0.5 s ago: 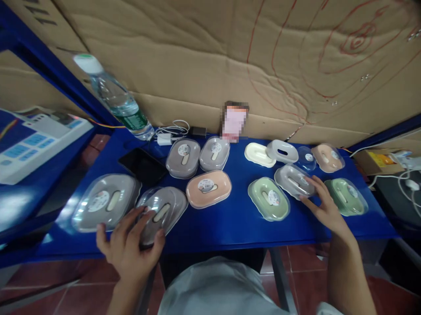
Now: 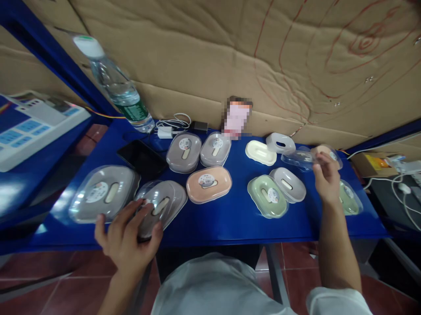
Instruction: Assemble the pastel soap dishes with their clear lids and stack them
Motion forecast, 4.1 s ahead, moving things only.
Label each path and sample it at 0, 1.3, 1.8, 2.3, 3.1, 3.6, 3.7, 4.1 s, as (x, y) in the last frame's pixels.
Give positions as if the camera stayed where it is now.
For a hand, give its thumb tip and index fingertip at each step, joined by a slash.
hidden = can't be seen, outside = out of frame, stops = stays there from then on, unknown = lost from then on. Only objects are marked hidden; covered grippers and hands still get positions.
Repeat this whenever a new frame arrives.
grey slotted soap dish insert: (288, 184) (309, 159) (302, 149) stops
cream soap dish base: (287, 194) (287, 194) (287, 194) (301, 185) (294, 188) stops
clear soap dish lid: (268, 195) (268, 195) (268, 195) (268, 195) (258, 187) (277, 146) (276, 147) (266, 160)
green slotted soap dish insert: (267, 197) (267, 197) (267, 197) (267, 197) (267, 197) (267, 197) (267, 197) (254, 198)

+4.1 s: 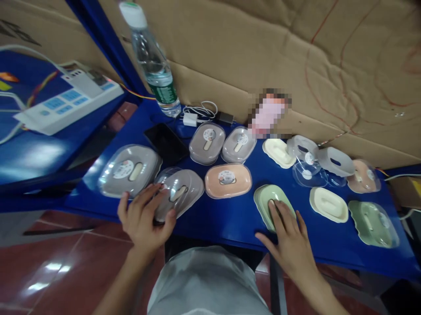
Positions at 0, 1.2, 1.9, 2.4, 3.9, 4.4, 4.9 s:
green slotted soap dish insert: (272, 205) (337, 199) (334, 202) stops
cream soap dish base: hidden (266, 204) (325, 147) (311, 149) stops
clear soap dish lid: (228, 179) (228, 179) (228, 179) (225, 178) (243, 180) stops
pink slotted soap dish insert: (228, 182) (228, 182) (228, 182) (228, 182) (230, 207) (279, 163) (340, 151)
right hand: (263, 229)/(272, 203) (327, 210)/(337, 198) (322, 160)/(321, 156) (243, 203)/(238, 184) (250, 220)/(238, 207) (291, 182)/(286, 168) (339, 166)/(336, 154)

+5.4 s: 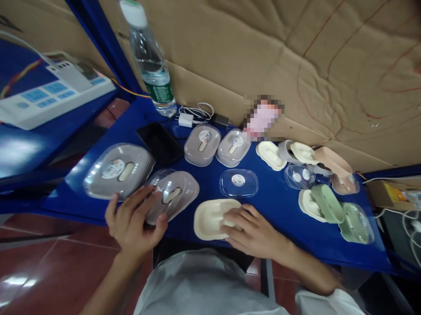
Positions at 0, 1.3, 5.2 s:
clear soap dish lid: (239, 182) (239, 185) (332, 188)
cream soap dish base: (217, 219) (304, 152) (304, 152)
right hand: (227, 237)/(221, 230) (239, 202)/(241, 180) unknown

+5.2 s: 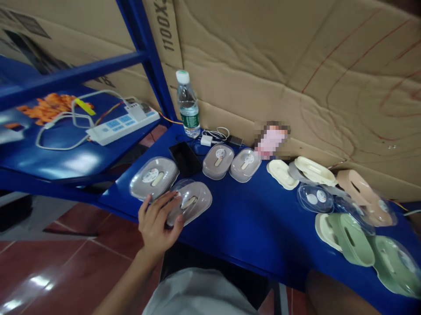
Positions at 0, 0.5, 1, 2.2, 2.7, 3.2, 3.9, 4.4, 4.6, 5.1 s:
clear soap dish lid: (184, 199) (185, 201) (193, 205) (217, 205) (218, 205) (217, 208) (219, 209) (250, 232) (299, 215) (367, 201)
grey slotted soap dish insert: (191, 202) (191, 202) (191, 202) (273, 217) (263, 209) (364, 166) (347, 171) stops
cream soap dish base: hidden hidden hidden (241, 219) (236, 220) (324, 165) (319, 168) stops
left hand: (180, 212)/(181, 199) (181, 212)/(182, 200) (193, 217)/(194, 200) (213, 216)/(216, 198) (211, 219)/(217, 201) (213, 221)/(219, 204) (216, 221)/(221, 205) (249, 247)/(263, 245) (257, 228)/(276, 228) (242, 188)/(249, 176)

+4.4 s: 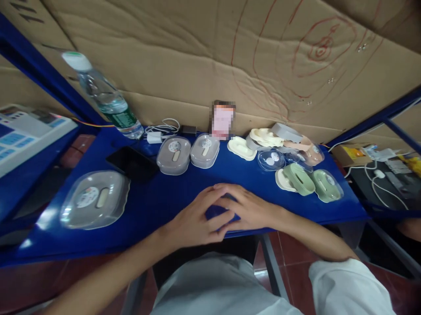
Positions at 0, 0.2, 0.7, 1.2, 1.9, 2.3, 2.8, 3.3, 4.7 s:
clear soap dish lid: (220, 210) (259, 179) (302, 151) (302, 157) (302, 157) (302, 157) (302, 157) (302, 157) hidden
clear soap dish lid: (205, 150) (205, 150) (207, 153) (220, 176) (225, 181) (299, 127) (287, 129) stops
grey slotted soap dish insert: (205, 152) (205, 152) (206, 156) (219, 178) (224, 182) (224, 181) (224, 182) (222, 179) (297, 156)
left hand: (223, 222)/(230, 215) (227, 204)/(239, 197) (207, 176)/(210, 162) (220, 198)/(214, 181) (214, 200)/(220, 174) (213, 198)/(221, 176) (215, 199)/(220, 173) (217, 197)/(216, 168) (217, 204)/(226, 190)
right hand: (221, 230)/(210, 201) (256, 193)/(251, 171) (287, 166)/(284, 151) (226, 188)/(219, 170) (230, 198)/(223, 173) (290, 137)/(298, 123) (266, 153)/(261, 142) (223, 197)/(214, 185) (279, 174)/(281, 160)

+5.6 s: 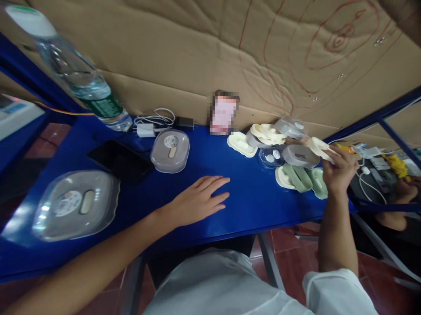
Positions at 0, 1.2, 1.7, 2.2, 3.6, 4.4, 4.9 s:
cream soap dish base: (320, 148) (307, 153) stops
clear soap dish lid: (170, 149) (212, 179) (206, 151) (200, 147) stops
grey slotted soap dish insert: (171, 152) (218, 185) (212, 166) (220, 172) (233, 164) (229, 165) (218, 164)
cream soap dish base: hidden hidden hidden hidden (225, 178) (192, 171) (171, 174)
left hand: (222, 204)/(228, 195) (210, 186)/(218, 178) (210, 181)/(210, 169) (211, 188)/(209, 164) (210, 182)/(214, 165) (177, 172)/(191, 171) (122, 185)/(119, 168)
right hand: (324, 157)/(321, 153) (219, 198)/(216, 172) (229, 178)/(219, 170) (228, 185)/(225, 183) (240, 172)/(237, 167) (229, 179)/(229, 172) (225, 179)/(217, 173)

